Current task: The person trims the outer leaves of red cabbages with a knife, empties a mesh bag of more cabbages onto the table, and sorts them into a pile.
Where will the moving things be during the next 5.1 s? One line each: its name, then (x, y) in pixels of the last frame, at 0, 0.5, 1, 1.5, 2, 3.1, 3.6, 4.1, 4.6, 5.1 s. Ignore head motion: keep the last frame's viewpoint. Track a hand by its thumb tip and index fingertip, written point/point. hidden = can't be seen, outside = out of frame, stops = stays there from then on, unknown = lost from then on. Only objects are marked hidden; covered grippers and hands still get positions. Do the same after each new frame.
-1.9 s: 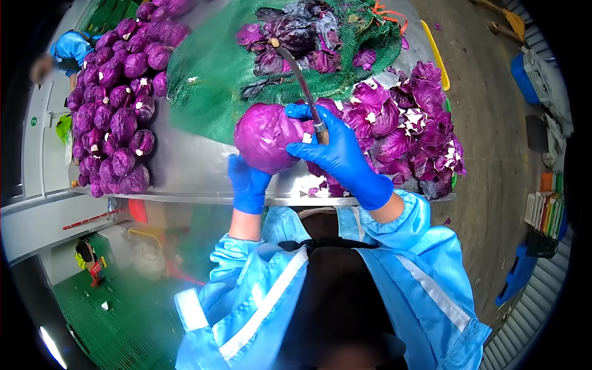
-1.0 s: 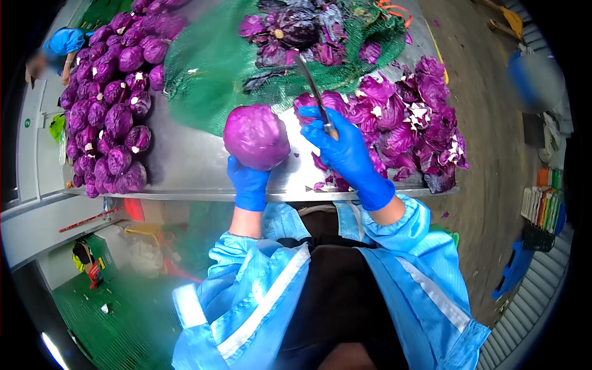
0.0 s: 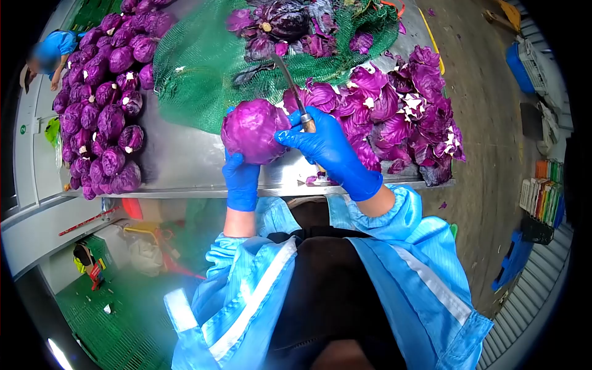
bright purple cabbage: (254, 131) (250, 125) (259, 122) (267, 127) (262, 126) (263, 131) (263, 129) (144, 57) (168, 2) hidden
curved knife: (296, 96) (310, 90) (301, 99) (310, 92) (321, 85) (261, 151) (300, 135) (322, 103) (327, 120) (398, 111)
pile of purple cabbage leaves: (390, 117) (390, 117) (390, 117) (390, 117) (390, 117) (390, 117) (390, 117) (390, 117) (388, 109) (422, 111)
left hand: (238, 154)/(235, 122) (233, 147)/(230, 120) (247, 148)/(232, 111) (257, 154)/(236, 109) (250, 150)/(234, 113) (235, 141)/(250, 127) (235, 140)/(259, 124) (126, 72)/(142, 60) outside (298, 26)/(291, 4)
right hand: (278, 136)/(289, 127) (282, 127)/(291, 120) (291, 129)/(298, 127) (295, 113)/(301, 114) (299, 125)/(309, 117) (280, 153)/(270, 137) (283, 158)/(277, 142) (312, 125)/(312, 114) (317, 119)/(325, 109) (391, 109)/(393, 107)

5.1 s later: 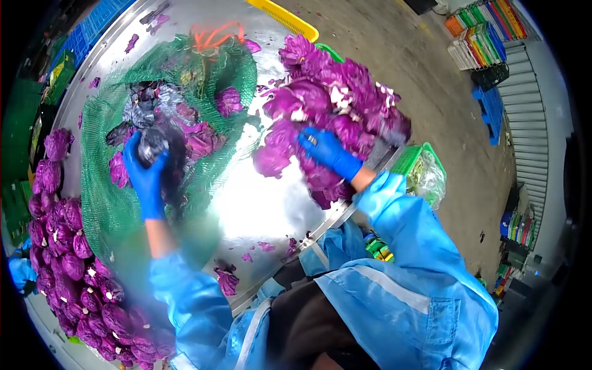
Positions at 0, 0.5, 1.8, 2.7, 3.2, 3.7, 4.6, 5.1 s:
dark red cabbage: (157, 150) (237, 192) (272, 201) (274, 212) (271, 211) (277, 213) (272, 224) (270, 211)
curved knife: (308, 138) hidden hidden (295, 198) (290, 203) (288, 164) (300, 152) (271, 207)
pile of purple cabbage leaves: (328, 109) (326, 96) stops
left hand: (164, 152)/(141, 136) (256, 243)/(226, 232) (287, 215)/(248, 198) (288, 217)/(247, 206) (291, 209)/(240, 201) (297, 216)/(259, 202) (283, 236)/(247, 221) (292, 217)/(242, 201)
right hand: (302, 143)/(301, 136) (254, 178)/(245, 152) (304, 203)/(307, 195) (300, 207)/(289, 185) (299, 209)/(281, 193) (296, 180)/(292, 172) (292, 167)/(294, 153) (289, 217)/(278, 189)

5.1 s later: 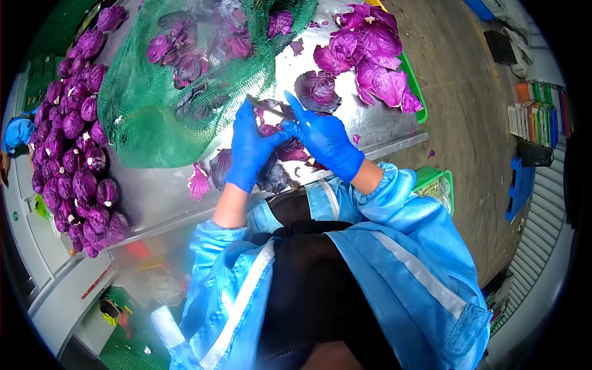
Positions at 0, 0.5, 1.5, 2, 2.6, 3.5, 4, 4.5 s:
dark red cabbage: (272, 124) (264, 141) (279, 118) (289, 114) (289, 128) (282, 136) (282, 134) (287, 114)
curved knife: (273, 109) (310, 88) (271, 98) (293, 82) (294, 71) (272, 113) (308, 92) (323, 81)
left hand: (289, 134)/(251, 99) (275, 161)/(244, 121) (301, 128)/(255, 93) (296, 133)/(259, 93) (282, 152)/(270, 106) (298, 156)/(273, 107) (291, 155)/(265, 112) (301, 128)/(269, 92)
right hand: (286, 127)/(288, 96) (305, 104)/(313, 96) (276, 109)/(270, 91) (288, 93)/(289, 84) (295, 85)/(301, 88) (287, 131)/(294, 115) (305, 115)/(312, 94) (318, 97)/(325, 90)

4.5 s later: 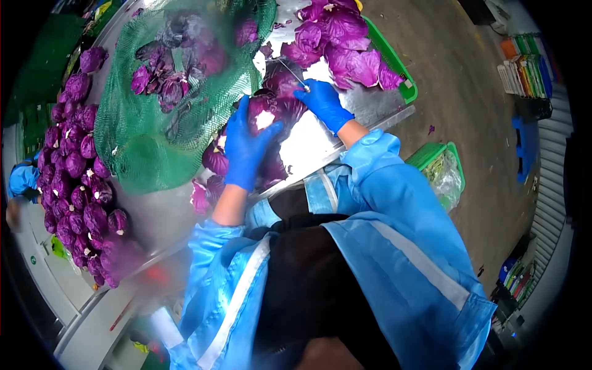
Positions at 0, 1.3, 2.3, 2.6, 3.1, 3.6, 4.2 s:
dark red cabbage: (265, 116) (272, 119) (261, 127) (259, 129) (264, 126) (264, 127) (271, 146)
curved knife: (296, 77) (292, 78) (259, 116) (253, 129) (259, 107) (273, 109) (276, 98)
left hand: (280, 126)/(244, 98) (292, 136)/(245, 102) (277, 135)/(239, 118) (273, 137)/(239, 113) (278, 133)/(246, 109) (279, 141)/(248, 112) (285, 165)/(254, 135)
right hand: (294, 93)/(301, 85) (294, 88)/(304, 91) (280, 131)/(270, 111) (281, 131)/(268, 115) (278, 110)/(279, 103) (271, 129)/(271, 106) (278, 121)/(271, 96)

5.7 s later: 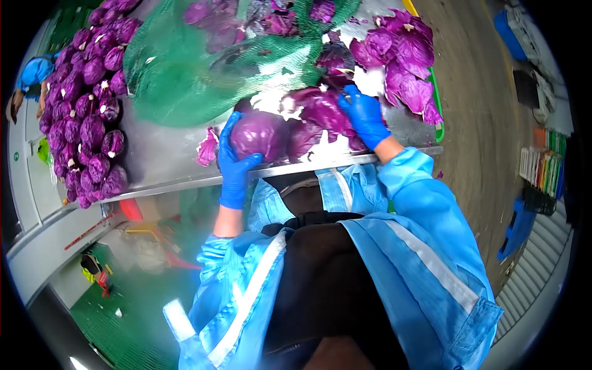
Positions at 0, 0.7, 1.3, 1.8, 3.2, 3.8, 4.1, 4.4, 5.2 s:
dark red cabbage: (259, 137) (257, 121) (233, 118) (190, 132) (237, 106) (245, 118) (243, 130) (238, 122) (254, 113)
curved knife: (337, 88) (272, 75) (255, 75) (252, 86) (262, 70) (344, 68) (317, 66) (287, 47) (266, 78)
left hand: (262, 154)/(236, 117) (233, 135)/(235, 100) (219, 121)/(255, 101) (168, 143)/(187, 114) (211, 104)/(238, 90) (204, 117)/(250, 101) (204, 127)/(243, 108) (202, 121)/(237, 106) (219, 109)/(251, 98)
right hand: (340, 98)/(346, 91) (279, 116)/(281, 106) (256, 115)/(255, 74) (253, 116)/(253, 108) (264, 105)/(272, 62) (334, 97)/(341, 69) (300, 85)/(313, 48) (278, 80)/(285, 65) (267, 97)/(273, 86)

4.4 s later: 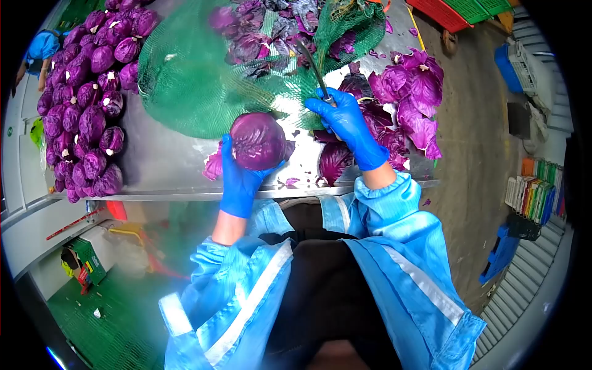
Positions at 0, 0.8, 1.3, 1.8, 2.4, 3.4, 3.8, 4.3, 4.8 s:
dark red cabbage: (257, 142) (274, 135) (270, 139) (305, 143) (304, 139) (304, 138) (301, 141) (307, 140) (287, 147)
curved knife: (317, 76) (292, 103) (319, 84) (321, 119) (307, 120) (308, 130) (307, 127) (331, 103) (312, 117)
green mesh bag: (248, 65) (251, 70) (250, 74) (256, 76) stops
left hand: (222, 136)/(256, 125) (240, 126)/(270, 119) (233, 133)/(265, 119) (323, 162)/(289, 116) (323, 151)/(298, 116) (322, 150)/(295, 114) (318, 150)/(292, 117) (322, 158)/(293, 120) (302, 168)/(268, 128)
right hand: (305, 108)/(311, 92) (291, 122)/(297, 111) (318, 104)/(332, 81) (314, 135)/(318, 115) (318, 133)/(319, 124) (320, 147)/(325, 125) (314, 143)/(318, 122) (326, 114)/(327, 120) (315, 140)/(324, 120)

